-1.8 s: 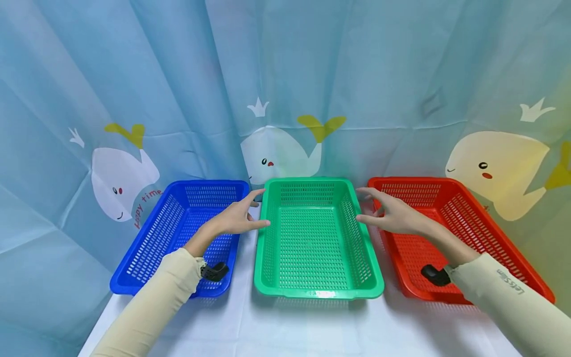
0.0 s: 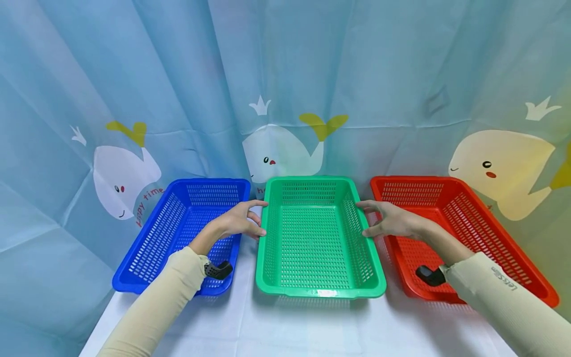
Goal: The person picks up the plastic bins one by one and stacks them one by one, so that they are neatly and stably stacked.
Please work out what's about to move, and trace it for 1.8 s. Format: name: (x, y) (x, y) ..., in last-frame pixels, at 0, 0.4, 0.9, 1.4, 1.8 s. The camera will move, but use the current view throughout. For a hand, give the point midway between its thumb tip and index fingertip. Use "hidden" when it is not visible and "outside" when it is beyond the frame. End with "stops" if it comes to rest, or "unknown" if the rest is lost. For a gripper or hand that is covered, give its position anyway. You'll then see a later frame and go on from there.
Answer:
green plastic basket: (315, 237) (314, 237) (312, 226) (310, 217) (308, 217)
left hand: (278, 219) (277, 218) (271, 207) (263, 199) (262, 198)
right hand: (369, 219) (371, 218) (373, 206) (374, 197) (373, 196)

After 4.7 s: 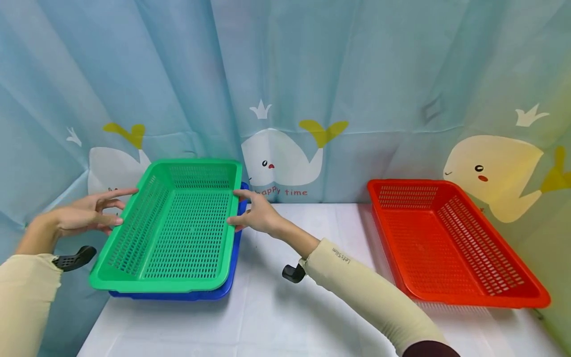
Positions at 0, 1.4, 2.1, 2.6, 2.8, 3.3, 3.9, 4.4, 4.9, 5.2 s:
green plastic basket: (181, 226) (188, 238) stops
left hand: (140, 205) (156, 217) (156, 218) (155, 217) (153, 214) (153, 214) (154, 219) (155, 222) stops
right hand: (241, 205) (245, 219) (244, 219) (244, 219) (244, 216) (243, 215) (243, 224) stops

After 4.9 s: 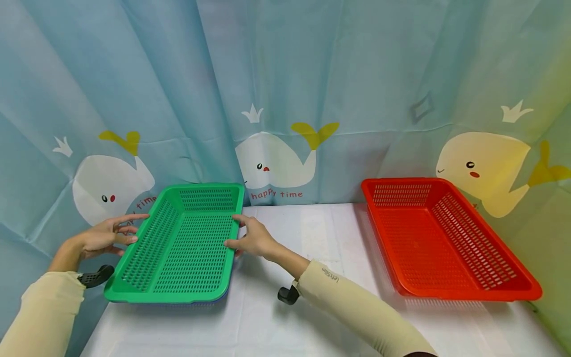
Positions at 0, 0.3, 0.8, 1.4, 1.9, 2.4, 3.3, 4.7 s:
green plastic basket: (186, 243) (188, 243) (198, 246) (226, 246) (258, 243) (288, 242) (298, 242) (299, 244)
blue plastic basket: hidden hidden (195, 307) (222, 309) (257, 306) (290, 303) (300, 304) (301, 305)
left hand: (155, 226) (155, 228) (165, 232) (191, 233) (221, 230) (251, 226) (261, 225) (277, 171)
right hand: (240, 229) (241, 230) (253, 232) (281, 231) (313, 229) (342, 228) (354, 228) (377, 178)

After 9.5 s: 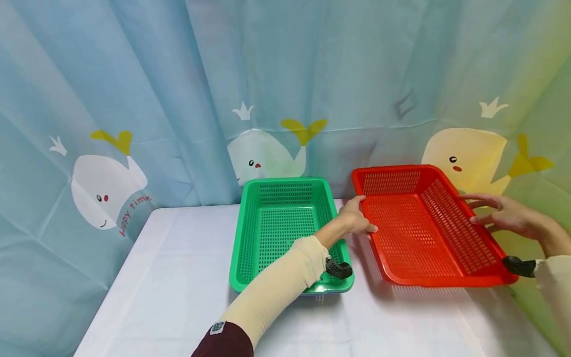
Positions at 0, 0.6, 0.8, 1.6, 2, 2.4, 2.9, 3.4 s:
red plastic basket: (420, 225) (423, 207) (427, 202) (441, 189) (444, 191) (447, 192) (450, 192) (456, 194)
left hand: (384, 213) (385, 195) (386, 189) (384, 174) (383, 173) stops
right hand: (472, 210) (486, 188) (491, 180) (511, 169) (509, 169) (509, 174) (511, 180) (512, 181)

